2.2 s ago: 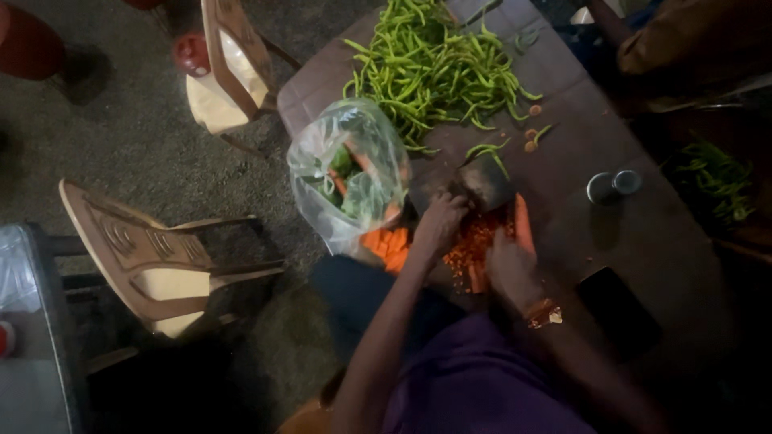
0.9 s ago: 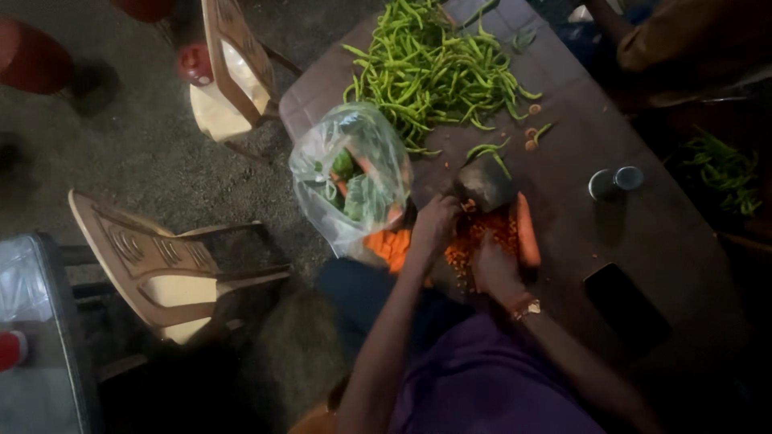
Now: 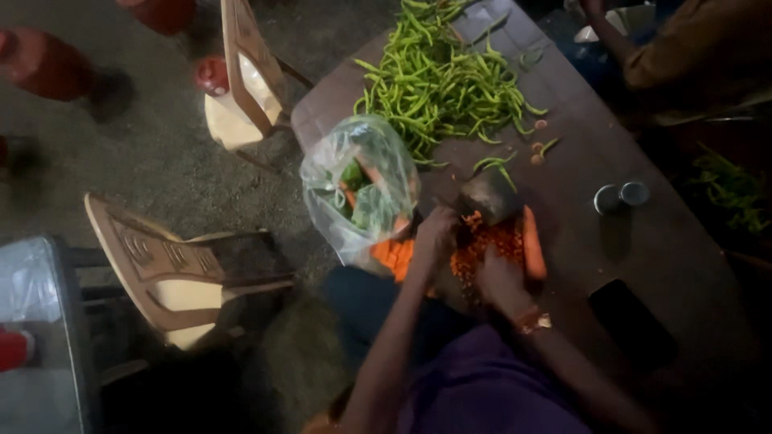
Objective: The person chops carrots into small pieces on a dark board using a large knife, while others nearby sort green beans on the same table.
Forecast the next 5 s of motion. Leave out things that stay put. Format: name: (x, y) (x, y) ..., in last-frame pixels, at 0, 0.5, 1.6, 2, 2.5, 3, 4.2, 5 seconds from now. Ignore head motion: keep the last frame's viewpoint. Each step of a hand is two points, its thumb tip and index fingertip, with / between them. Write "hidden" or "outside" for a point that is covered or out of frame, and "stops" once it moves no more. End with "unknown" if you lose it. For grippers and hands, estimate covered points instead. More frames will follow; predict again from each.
large knife: (473, 218) (472, 226) (496, 214) (491, 211) (497, 210) (495, 208) (496, 207) (475, 209)
short carrot piece: hidden hidden hidden (492, 282) (465, 215) stops
left hand: (454, 233)/(458, 229) (451, 232)/(456, 228) (481, 307)/(489, 303) (483, 289)/(488, 279) (467, 223)/(461, 205) stops
right hand: (480, 267)/(492, 248) (474, 268)/(488, 257) (507, 263)/(519, 258) (507, 266)/(518, 263) (507, 264)/(519, 259) (500, 249)/(517, 226) (500, 253)/(524, 206) (488, 244)/(501, 238)

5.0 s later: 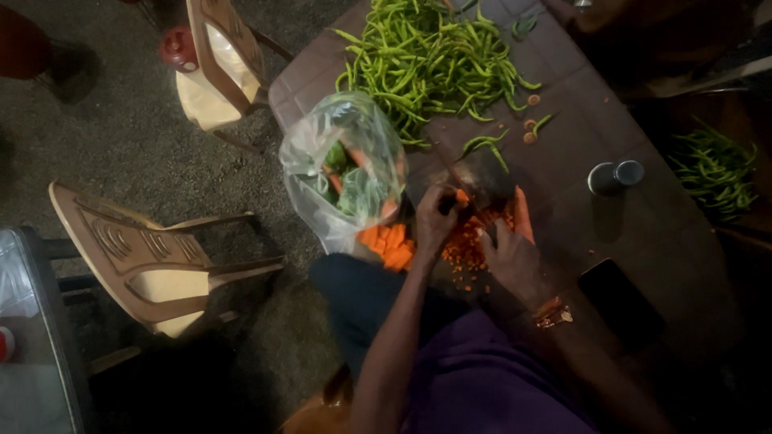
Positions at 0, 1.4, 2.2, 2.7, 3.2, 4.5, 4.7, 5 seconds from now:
right hand: (482, 231)/(495, 223) (475, 229)/(490, 224) (476, 229)/(482, 219) (479, 227)/(489, 206) (481, 228)/(492, 213) (467, 235)/(474, 219) (467, 238)/(475, 219) (468, 229)/(482, 208)

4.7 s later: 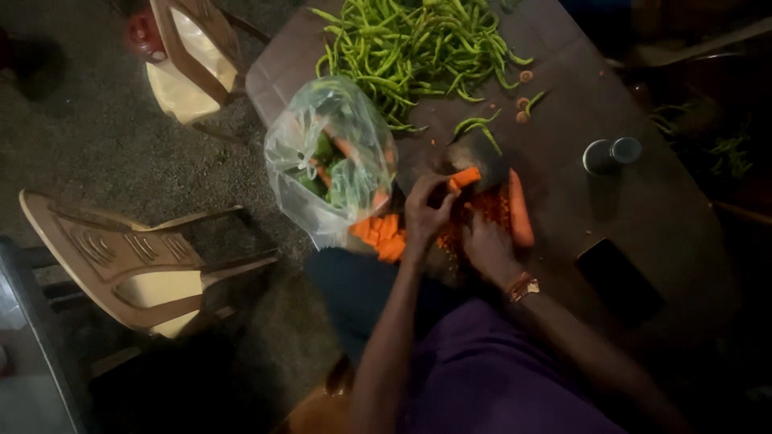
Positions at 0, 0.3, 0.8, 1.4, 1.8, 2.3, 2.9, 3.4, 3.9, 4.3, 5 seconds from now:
large knife: (454, 184) (454, 182) (486, 172) (467, 158) (465, 159) (423, 174) (453, 191) (481, 169) (467, 185) stops
short carrot piece: (463, 178) (467, 180) (468, 178) (460, 182) (465, 186) (428, 226) (437, 207) (445, 193) (459, 189) (457, 187) (461, 182)
left hand: (455, 193)/(445, 179) (447, 188)/(434, 179) (437, 192)/(429, 183) (450, 205)/(442, 179) (455, 206)/(464, 186) (416, 237)/(416, 226) (408, 228)/(400, 207) (437, 200)/(449, 173) (450, 189)/(456, 182) (450, 188)/(456, 186) (448, 184)/(455, 177)
right hand: (463, 228)/(471, 208) (465, 220)/(478, 197) (470, 187)/(491, 174) (465, 190)/(480, 167) (473, 187)/(478, 172) (429, 227)/(434, 215) (450, 240)/(457, 225) (481, 229)/(502, 194) (485, 224)/(496, 194) (475, 224)/(492, 200) (477, 220)/(492, 197)

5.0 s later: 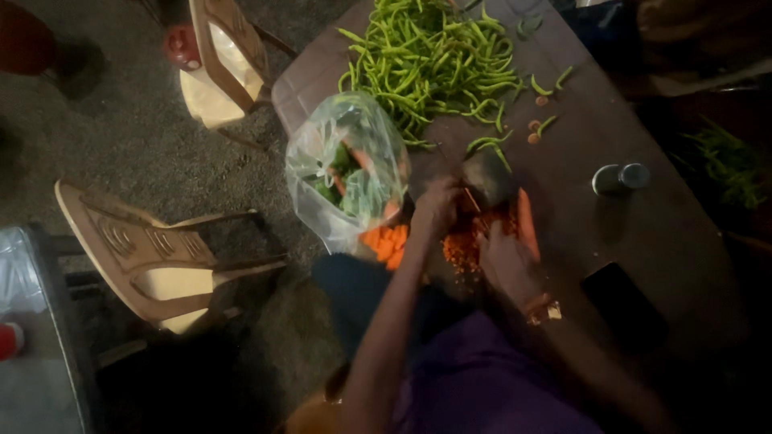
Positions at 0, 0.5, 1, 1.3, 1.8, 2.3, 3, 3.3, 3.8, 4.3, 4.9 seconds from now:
large knife: (470, 197) (471, 190) (470, 193) (470, 192) (474, 171) (500, 178) (471, 185) (478, 194) (473, 195) stops
left hand: (453, 199)/(460, 192) (454, 200)/(460, 199) (456, 199)/(459, 197) (455, 201)/(460, 199) (460, 203)/(459, 197) (472, 194)/(473, 178) (459, 201)/(460, 197) (455, 209)/(469, 191) (459, 207)/(470, 195) (456, 206)/(464, 198) (454, 200)/(461, 195)
right hand: (480, 234)/(496, 213) (479, 236)/(492, 222) (476, 235)/(495, 216) (474, 236)/(486, 222) (491, 210)/(499, 201) (501, 224)/(518, 190) (493, 241)/(507, 230) (492, 241)/(502, 218) (484, 233)/(492, 217) (487, 232)/(497, 212) (480, 240)/(488, 223)

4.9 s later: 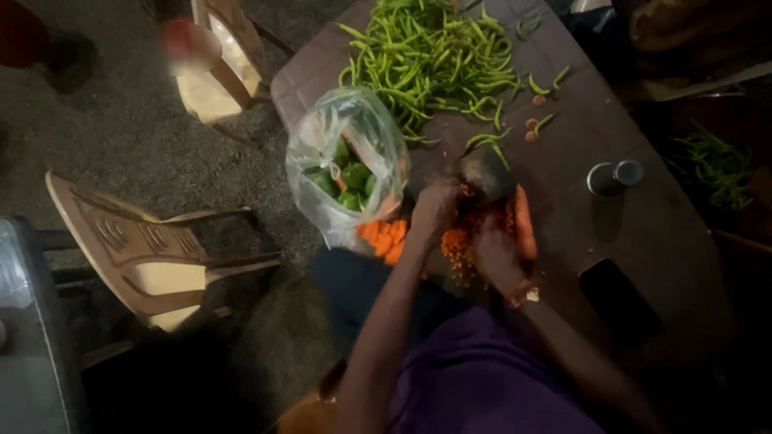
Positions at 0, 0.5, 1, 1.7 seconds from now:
left hand: (454, 199)/(460, 194) (449, 209)/(452, 207) (449, 210)/(451, 208) (442, 210)/(447, 202)

